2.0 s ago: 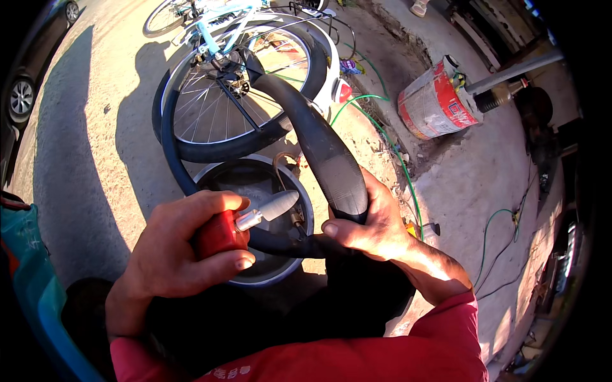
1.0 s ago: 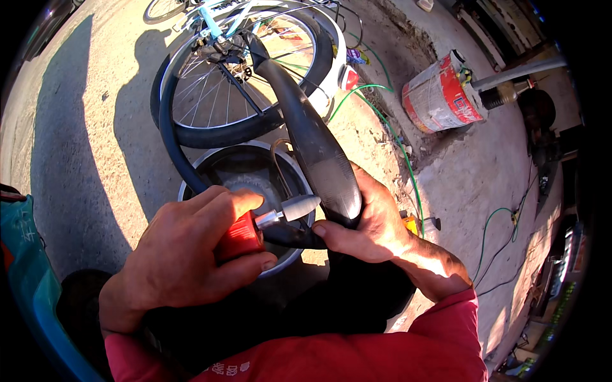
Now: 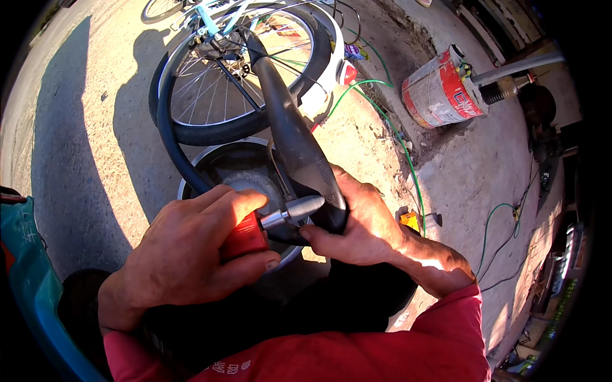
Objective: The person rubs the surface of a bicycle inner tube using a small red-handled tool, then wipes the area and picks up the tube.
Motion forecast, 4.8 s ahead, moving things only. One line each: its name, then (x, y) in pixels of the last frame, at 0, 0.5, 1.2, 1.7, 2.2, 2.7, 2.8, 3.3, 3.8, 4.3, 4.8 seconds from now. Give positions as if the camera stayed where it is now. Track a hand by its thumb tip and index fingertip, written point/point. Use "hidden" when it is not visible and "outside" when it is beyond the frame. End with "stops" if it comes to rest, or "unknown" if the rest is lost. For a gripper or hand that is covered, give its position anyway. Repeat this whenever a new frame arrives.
red rotary tool with gray grinding tip: (251, 230) (238, 230) (247, 231) (251, 230) (241, 232) (247, 231) (247, 230) (252, 227) (240, 232) (244, 232) (250, 231)
left hand: (264, 264)/(264, 198) (251, 267)/(243, 202) (258, 267)/(253, 201) (262, 269)/(258, 203) (257, 273)/(247, 205) (261, 270)/(252, 205) (262, 269)/(253, 204) (265, 266)/(259, 202) (259, 274)/(246, 204) (261, 270)/(249, 208) (265, 269)/(257, 205)
right hand: (305, 231)/(299, 160) (310, 229)/(306, 165) (304, 232)/(299, 162) (302, 237)/(294, 175) (305, 232)/(303, 168) (304, 235)/(297, 173) (303, 236)/(296, 174) (303, 235)/(294, 170) (303, 235)/(300, 168) (304, 237)/(298, 173) (303, 239)/(295, 176)

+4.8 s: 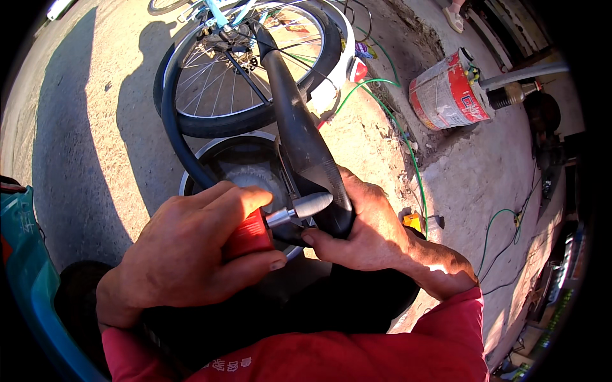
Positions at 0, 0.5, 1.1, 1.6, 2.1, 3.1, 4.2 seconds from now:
red rotary tool with gray grinding tip: (256, 227) (259, 222) (251, 226) (251, 219) (244, 209) (238, 210) (243, 211)
left hand: (270, 267)/(264, 201) (271, 263)/(267, 193) (265, 268)/(257, 199) (263, 258)/(254, 192) (264, 247)/(247, 182) (252, 249)/(242, 179) (261, 249)/(247, 185)
right hand: (309, 237)/(303, 172) (308, 237)/(303, 168) (314, 235)/(312, 163) stops

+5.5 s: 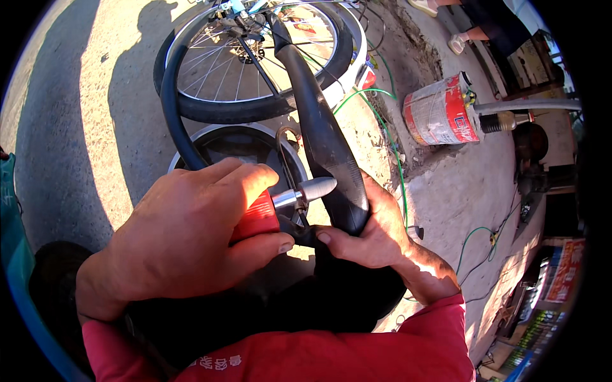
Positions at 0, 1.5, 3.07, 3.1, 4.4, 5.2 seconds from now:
red rotary tool with gray grinding tip: (261, 207) (262, 198) (247, 207) (248, 207) (260, 205) (257, 198)
black bicycle inner tube: (327, 147) (314, 147) (325, 148) (325, 148) (314, 150) (312, 149)
left hand: (276, 255)/(272, 187) (271, 239)/(266, 169) (260, 249)/(252, 182) (260, 248)/(252, 181) (275, 248)/(272, 179) (273, 236)/(268, 168)
right hand: (322, 234)/(320, 161) (315, 240)/(310, 168) (319, 235)/(320, 163) (318, 236)/(320, 164) (313, 238)/(311, 169) (314, 239)/(310, 176)

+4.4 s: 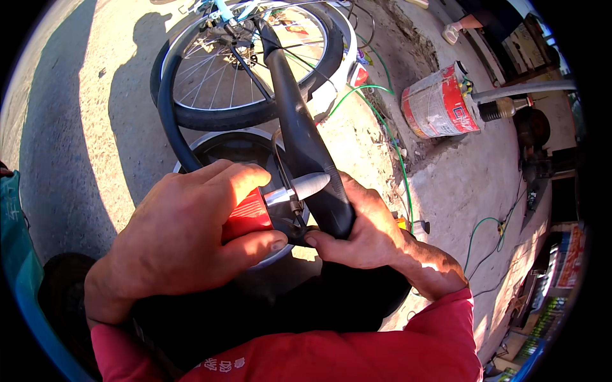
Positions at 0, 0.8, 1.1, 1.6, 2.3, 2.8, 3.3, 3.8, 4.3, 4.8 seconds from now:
red rotary tool with gray grinding tip: (253, 206) (251, 199) (252, 205) (258, 216) (253, 206) (251, 204) (250, 204) (262, 227) (263, 217) (255, 214)
left hand: (271, 247)/(264, 180) (268, 237)/(259, 170) (270, 242)/(262, 176) (273, 260)/(268, 193) (271, 247)/(263, 176) (271, 247)/(260, 177) (268, 246)/(257, 176) (266, 269)/(269, 200) (267, 246)/(273, 181) (272, 246)/(261, 180)

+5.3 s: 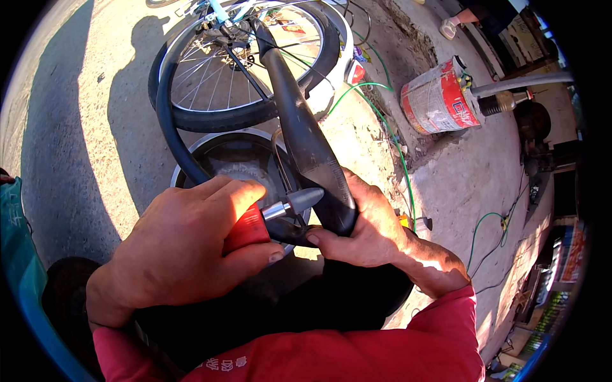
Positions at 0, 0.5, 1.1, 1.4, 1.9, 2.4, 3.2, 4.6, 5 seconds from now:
red rotary tool with gray grinding tip: (252, 222) (251, 221) (233, 201) (243, 209) (245, 209) (251, 220) (254, 229) (259, 223) (250, 201)
black bicycle inner tube: (308, 148) (308, 148) (320, 148) (318, 148) (317, 148) (320, 149) (322, 150) (318, 150) (314, 148)
left hand: (268, 259)/(256, 193) (268, 256)/(254, 190) (244, 241)/(241, 170) (259, 247)/(249, 178) (265, 250)/(251, 180) (269, 259)/(260, 193) (270, 268)/(262, 198) (275, 265)/(267, 195) (265, 240)/(260, 174)

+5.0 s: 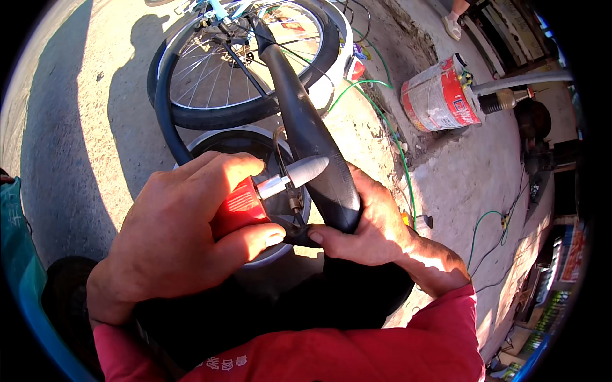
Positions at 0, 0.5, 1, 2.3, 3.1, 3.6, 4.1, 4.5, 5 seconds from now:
red rotary tool with gray grinding tip: (248, 198) (250, 208) (244, 201) (257, 192) (244, 200) (245, 200) (251, 192) (240, 203) (262, 217)
left hand: (263, 237)/(259, 171) (265, 247)/(260, 175) (256, 238)/(250, 170) (266, 230)/(268, 159) (256, 239)/(254, 169) (258, 237)/(255, 167) (260, 228)/(261, 156) (247, 241)/(247, 175) (267, 255)/(271, 185)

